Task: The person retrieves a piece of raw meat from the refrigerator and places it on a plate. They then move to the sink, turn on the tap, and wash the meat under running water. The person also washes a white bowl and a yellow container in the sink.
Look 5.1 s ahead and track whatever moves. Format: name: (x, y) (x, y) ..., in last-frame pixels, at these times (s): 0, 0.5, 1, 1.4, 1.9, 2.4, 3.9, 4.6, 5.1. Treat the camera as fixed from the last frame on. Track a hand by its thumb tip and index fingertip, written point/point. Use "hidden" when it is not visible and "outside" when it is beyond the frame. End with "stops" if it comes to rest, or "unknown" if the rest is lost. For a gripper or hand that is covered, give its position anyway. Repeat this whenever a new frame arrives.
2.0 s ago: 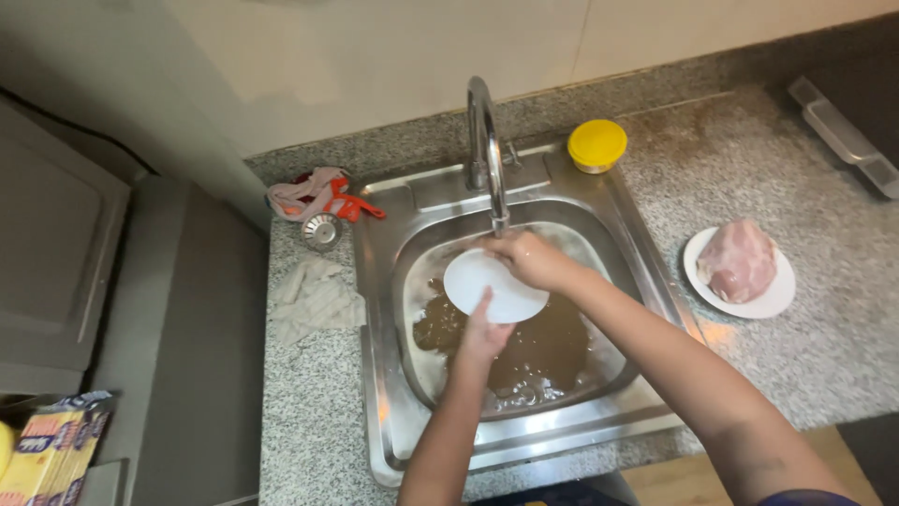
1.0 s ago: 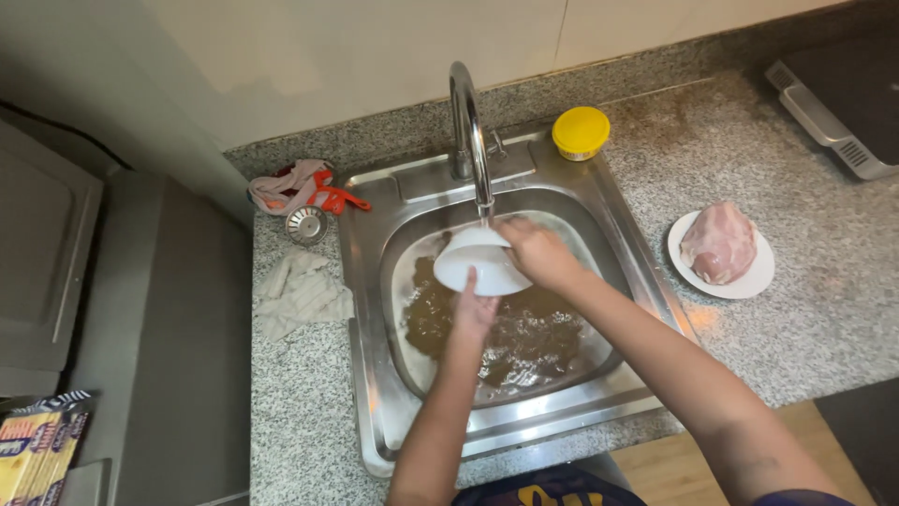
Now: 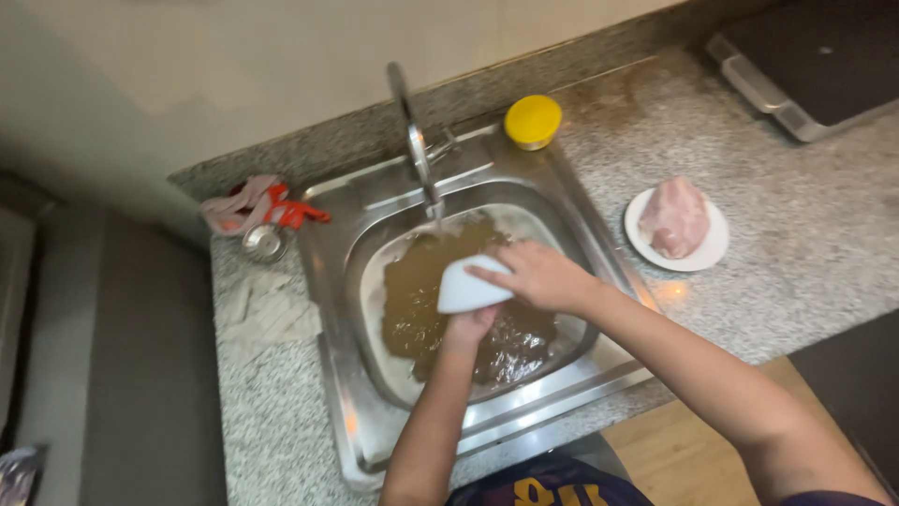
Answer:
white bowl: (475, 285) (540, 237) (630, 298) (690, 313) (716, 305) stops
small white plate: (677, 233) (677, 233) (677, 233) (677, 233) (680, 229) (663, 183) (444, 246) (444, 210) (523, 197)
piece of raw meat: (676, 218) (669, 220) (661, 226) (664, 228) (667, 227) (616, 187) (434, 241) (428, 263) (453, 254)
left hand: (472, 275)/(483, 267) (520, 255)/(516, 255) (580, 285)/(562, 286) (626, 296)/(621, 307) (651, 245)/(613, 228) (647, 219)/(580, 186) (463, 245)/(397, 225) (436, 257)/(390, 243) (411, 246)/(454, 229)
right hand: (507, 286)/(468, 268) (644, 229)/(703, 187) (634, 219)/(693, 202) (672, 200)/(695, 209) (699, 238)/(698, 247) (659, 186)/(661, 175) (449, 227)/(447, 222) (454, 178)/(461, 173) (556, 162)/(562, 164)

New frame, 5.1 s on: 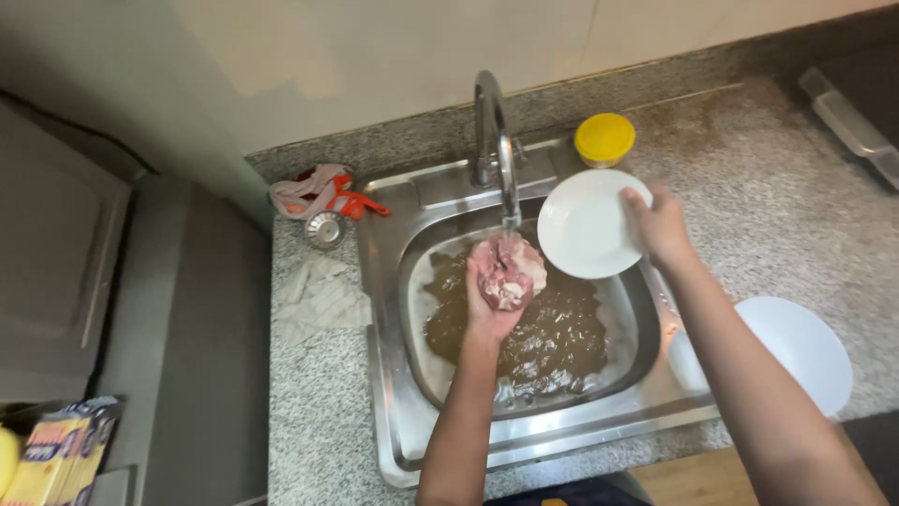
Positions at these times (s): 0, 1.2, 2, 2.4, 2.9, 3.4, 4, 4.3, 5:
white bowl: (794, 354) (794, 354) (794, 354) (794, 354) (794, 354) (794, 354) (732, 340) (612, 287) (631, 292)
small white plate: (594, 224) (589, 266) (682, 260) (833, 228) (799, 240) (816, 246) (840, 253) (772, 251) (757, 250)
piece of raw meat: (507, 271) (522, 291) (570, 306) (761, 366) (804, 365) (775, 372) (715, 340) (599, 275) (618, 282)
left hand: (466, 257)/(511, 245) (507, 257)/(515, 258) (547, 279)/(573, 278) (796, 349)/(778, 336) (823, 414)/(811, 333) (739, 338)/(705, 303) (655, 336)/(659, 328) (555, 299)/(561, 288) (569, 298)/(576, 287)
right hand: (630, 189)/(633, 191) (596, 241)/(598, 233) (726, 234)/(736, 226) (895, 238)/(874, 224) (863, 236)/(851, 229) (882, 249)/(873, 237) (896, 263)/(878, 248) (821, 257)/(807, 246) (803, 266)/(794, 258)

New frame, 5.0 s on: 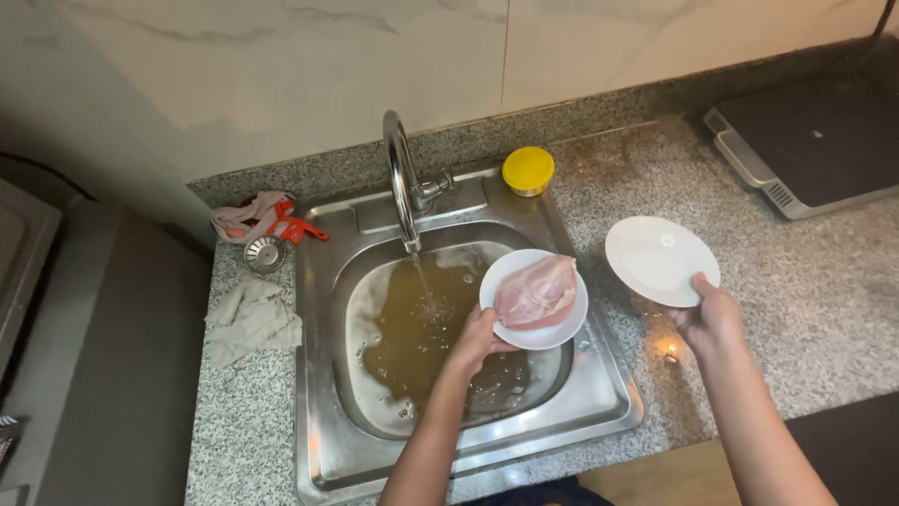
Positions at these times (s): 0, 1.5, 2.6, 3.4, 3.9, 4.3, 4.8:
white bowl: (534, 299) (505, 297) (440, 283) (433, 310) (438, 306) (435, 304) (420, 300)
small white plate: (662, 261) (647, 284) (636, 286) (630, 290) (633, 288) stops
piece of raw meat: (535, 292) (513, 294) (448, 281) (442, 314) (450, 310) (445, 308) (429, 303)
left hand: (494, 308)/(504, 299) (464, 302)/(475, 294) (404, 298)/(418, 295) (392, 315)/(403, 307) (400, 312)/(411, 310) (398, 310)/(411, 309) (388, 315)/(399, 311)
right hand: (699, 276)/(696, 269) (678, 296)/(677, 290) (667, 294)/(665, 290) (661, 299)/(662, 294) (661, 300)/(661, 292) stops

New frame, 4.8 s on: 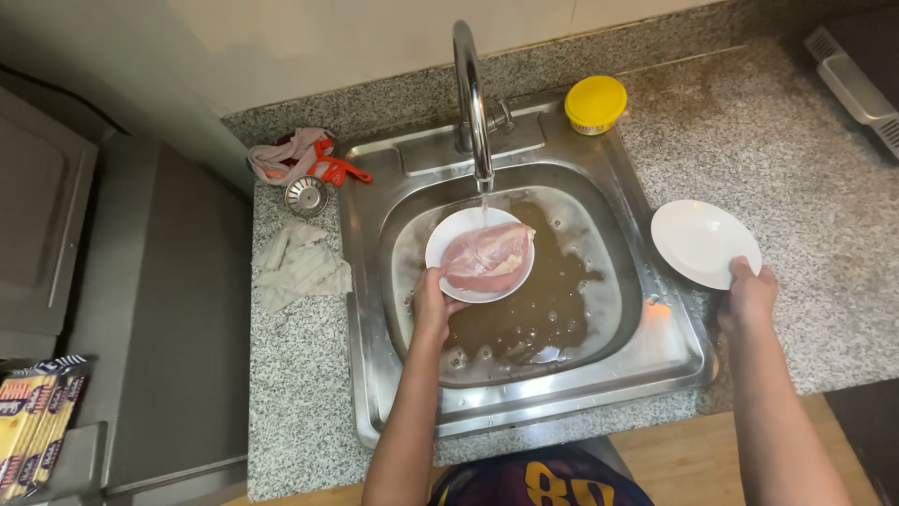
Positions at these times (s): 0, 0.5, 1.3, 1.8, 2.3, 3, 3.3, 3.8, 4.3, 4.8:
white bowl: (480, 254) (484, 245) (497, 244) (505, 242) (506, 239) (492, 245) (487, 245) stops
piece of raw meat: (486, 257) (491, 245) (504, 244) (512, 244) (512, 239) (492, 248) stops
left hand: (439, 268)/(448, 264) (444, 262)/(450, 256) (449, 252)/(460, 249) (457, 248)/(466, 242) (460, 248)/(473, 248) (450, 234)/(462, 233) (443, 232)/(455, 231) stops
right hand: (739, 258)/(736, 250) (737, 263)/(736, 255) (743, 260)/(741, 259) (725, 257)/(758, 257) (597, 214)/(612, 178) (494, 204)/(519, 185) (501, 213)/(501, 230) (501, 204)/(510, 201) (507, 215)/(513, 211) (509, 203)/(506, 217)

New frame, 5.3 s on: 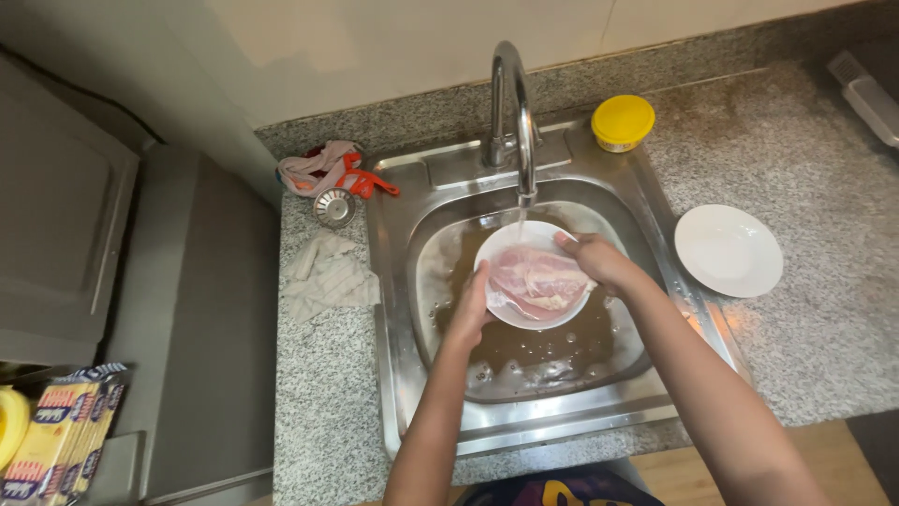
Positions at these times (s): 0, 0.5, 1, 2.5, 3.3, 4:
white bowl: (534, 275) (603, 245) (671, 187) (736, 155) stops
small white plate: (729, 250) (729, 250) (729, 250) (728, 249) (540, 231) (535, 245)
piece of raw meat: (539, 281) (608, 251) (672, 195) (738, 161) stops
left hand: (481, 264)/(489, 264) (539, 230)/(559, 233) (604, 182)/(605, 177) (614, 225)/(610, 221) (483, 225)/(482, 222) (484, 238)/(495, 237)
right hand: (558, 235)/(556, 249) (631, 209)/(614, 223) (703, 165)/(684, 186) (740, 236)/(745, 234) (503, 251)/(510, 206) (527, 218)/(560, 190)

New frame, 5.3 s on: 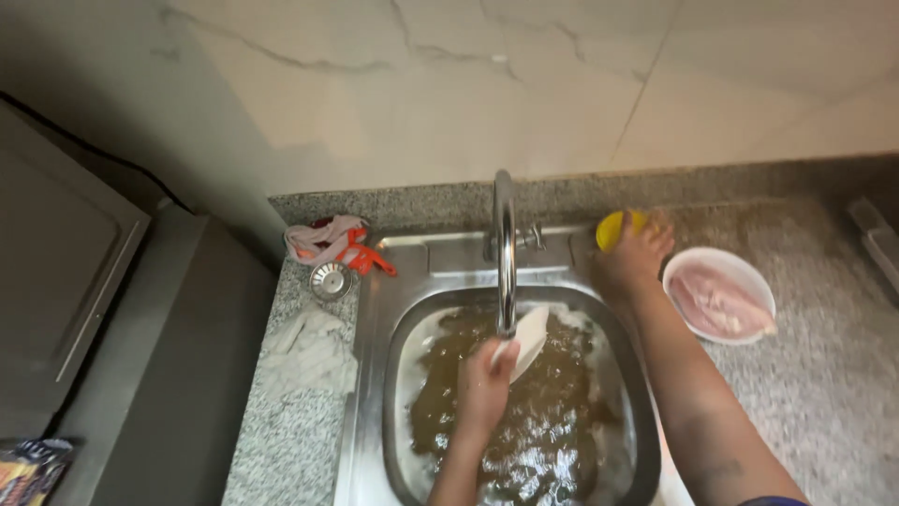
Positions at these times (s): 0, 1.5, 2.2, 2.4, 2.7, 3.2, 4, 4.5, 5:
small white plate: (523, 344) (524, 439) (474, 462) (497, 443) (542, 466) (542, 466) hidden hidden hidden
yellow lid: (621, 229) (721, 424) (721, 424) (721, 424) (709, 416) (553, 359) (585, 362) (695, 397) (721, 414)
small round tub of yellow paste: (618, 247) (702, 449) (702, 449) (702, 449) (698, 440) (553, 386) (582, 399) (499, 371) (522, 373)
left hand: (511, 340)/(510, 351) (503, 336)/(503, 323) (464, 375)/(467, 361) (476, 388)/(476, 358) (560, 395)/(571, 363) (517, 350)/(557, 337) (531, 363)/(572, 355) (443, 367)/(482, 341) (476, 357)/(501, 342)
right hand: (591, 247)/(629, 205) (602, 409)/(646, 332) (509, 439)/(502, 415) (608, 398)/(616, 367) (675, 437)/(718, 378) (524, 375)/(544, 333) (580, 376)/(587, 353) (714, 368)/(720, 369) (609, 377)/(606, 360)

